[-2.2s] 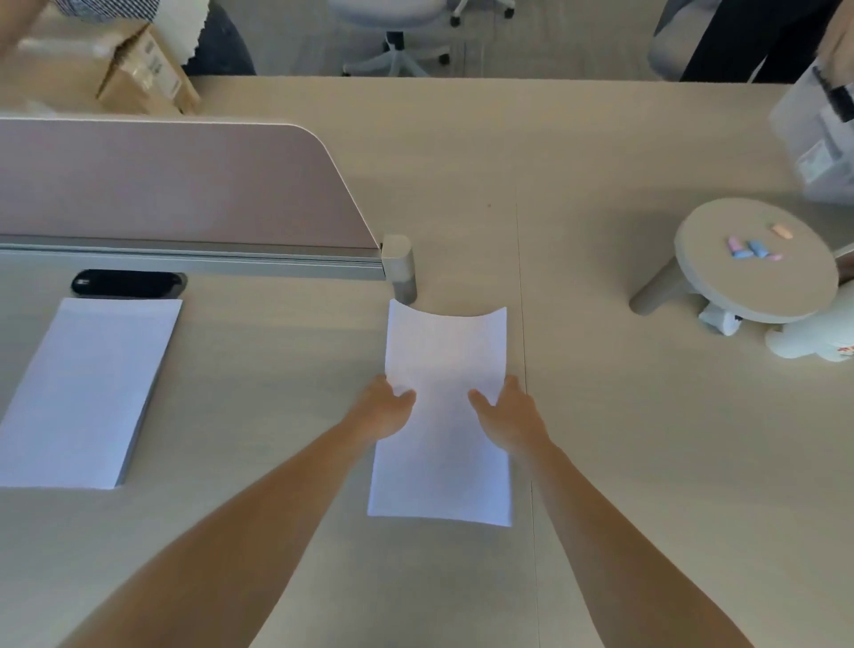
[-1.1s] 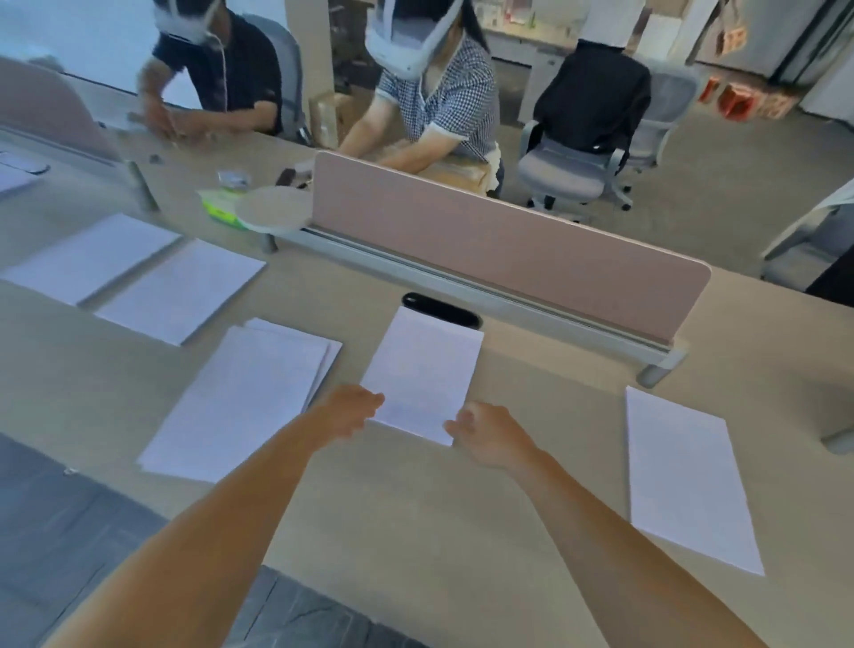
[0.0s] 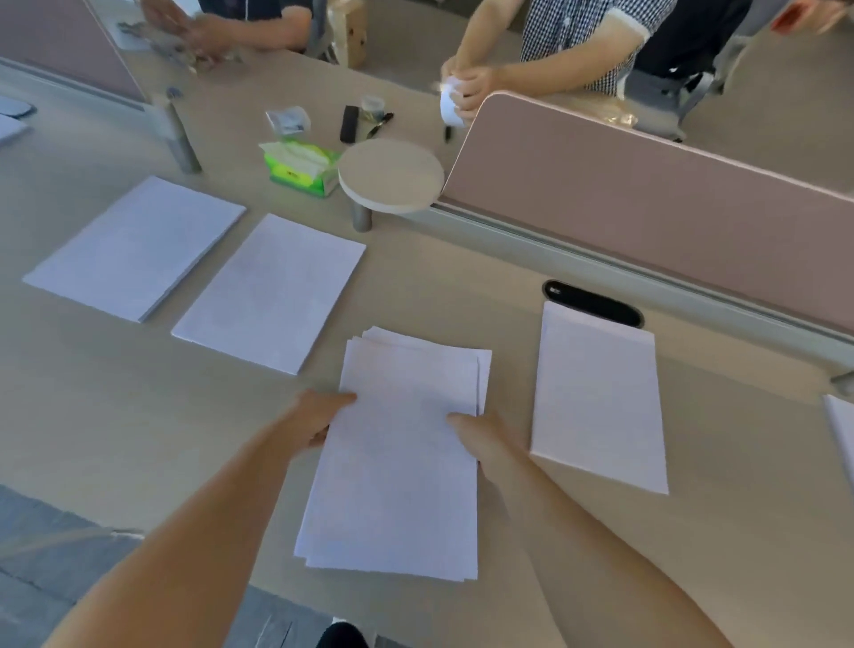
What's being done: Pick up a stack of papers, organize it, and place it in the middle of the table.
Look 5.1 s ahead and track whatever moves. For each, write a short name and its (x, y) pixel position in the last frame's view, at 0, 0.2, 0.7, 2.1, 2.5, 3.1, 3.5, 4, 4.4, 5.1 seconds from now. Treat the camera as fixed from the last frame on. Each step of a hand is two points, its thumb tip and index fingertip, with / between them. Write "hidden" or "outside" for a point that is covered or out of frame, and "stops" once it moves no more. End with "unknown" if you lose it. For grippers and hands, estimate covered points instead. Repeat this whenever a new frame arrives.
stack of white paper: (400, 454) (400, 456) (427, 451) (714, 525) (719, 530) (718, 529) (721, 526) (781, 479) outside (844, 458)
left hand: (357, 403)/(351, 415) (362, 413)/(359, 414) (397, 387)/(388, 397) (758, 476)/(716, 440) (749, 474)/(719, 450) (757, 476)/(716, 451) (755, 463)/(746, 472) outside outside outside
right hand: (449, 417)/(454, 426) (450, 419)/(466, 426) (500, 427)/(504, 428) (833, 516)/(840, 492) (831, 514)/(844, 497) (828, 508)/(853, 508) (842, 507)/(832, 507) outside outside outside

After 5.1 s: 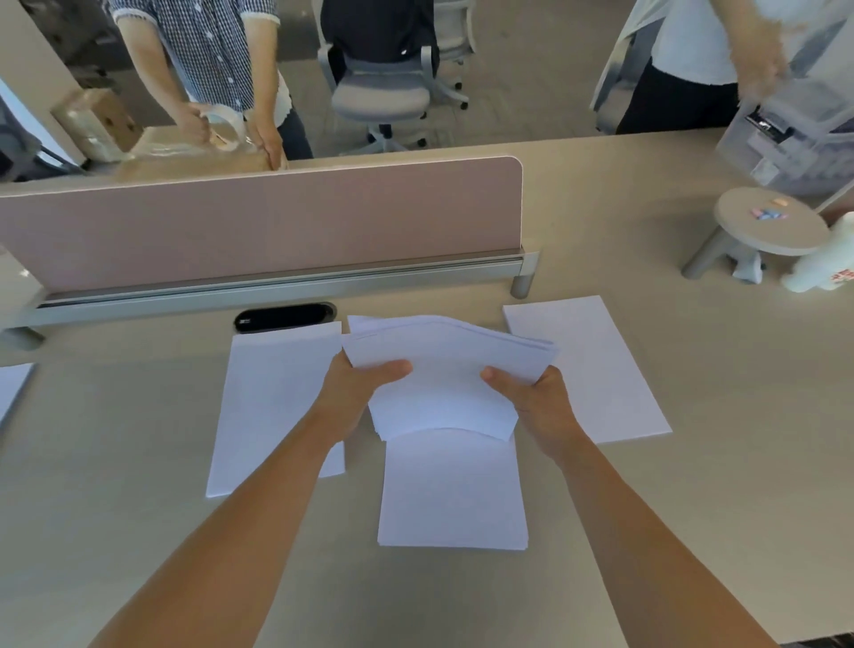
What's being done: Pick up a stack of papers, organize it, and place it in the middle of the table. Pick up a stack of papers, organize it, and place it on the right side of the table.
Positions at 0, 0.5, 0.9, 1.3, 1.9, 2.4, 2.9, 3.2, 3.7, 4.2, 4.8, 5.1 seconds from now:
stack of white paper: (446, 377) (450, 378) (450, 380) (451, 375) (459, 378) (521, 338) (707, 318) (735, 344) (717, 365) (723, 359) (716, 349) (716, 349)
stack of white paper: (451, 474) (451, 474) (451, 474) (451, 474) (451, 474) (451, 474) (451, 474) (451, 474) (451, 474) (451, 474) (451, 474) (479, 438)
left hand: (414, 371)/(408, 345) (416, 367)/(410, 343) (417, 367)/(411, 345) (421, 382)/(405, 343) (419, 387)/(409, 376) (474, 339)/(473, 329) (665, 282)/(676, 297) (710, 299)/(718, 318) (701, 332)/(681, 352) (696, 318)/(702, 354) (468, 381)/(456, 403) (396, 419)/(378, 441)
right hand: (481, 372)/(486, 359) (493, 358)/(491, 350) (489, 366)/(487, 349) (477, 378)/(481, 357) (487, 373)/(491, 365) (567, 325)/(574, 322) (797, 268)/(773, 274) (793, 307)/(790, 312) (759, 331)/(751, 336) (766, 330)/(764, 328) (569, 390)/(566, 393) (504, 422)/(508, 434)

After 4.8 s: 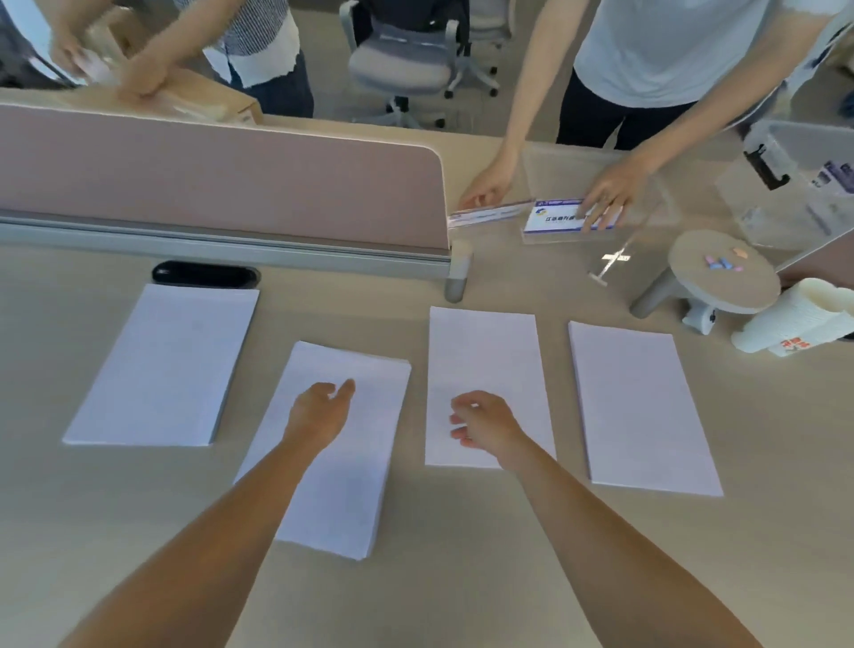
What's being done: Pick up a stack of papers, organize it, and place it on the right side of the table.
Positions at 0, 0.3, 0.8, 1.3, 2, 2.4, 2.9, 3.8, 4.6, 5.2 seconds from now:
stack of white paper: (327, 445) (327, 444) (332, 455) (400, 398) outside outside outside outside outside outside
left hand: (348, 378)/(339, 398) (272, 402)/(256, 420) (289, 417)/(278, 438) (361, 362)/(358, 361) outside outside outside outside outside (833, 420)/(837, 428)
right hand: (453, 408)/(452, 410) (380, 427)/(384, 440) (366, 443)/(373, 449) (457, 402)/(452, 379) outside outside outside outside outside outside

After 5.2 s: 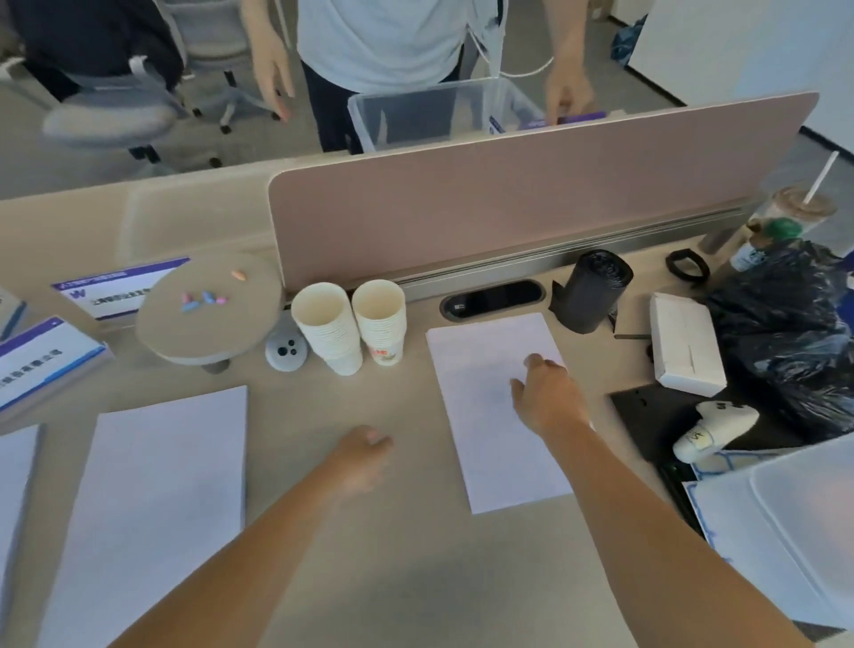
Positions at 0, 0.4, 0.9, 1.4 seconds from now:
left hand: (390, 447)/(385, 459) (106, 525)/(102, 513) (54, 581)/(64, 601) outside
right hand: (518, 376)/(531, 363) (285, 491)/(288, 501) (229, 519)/(232, 540) (183, 495)/(213, 486)

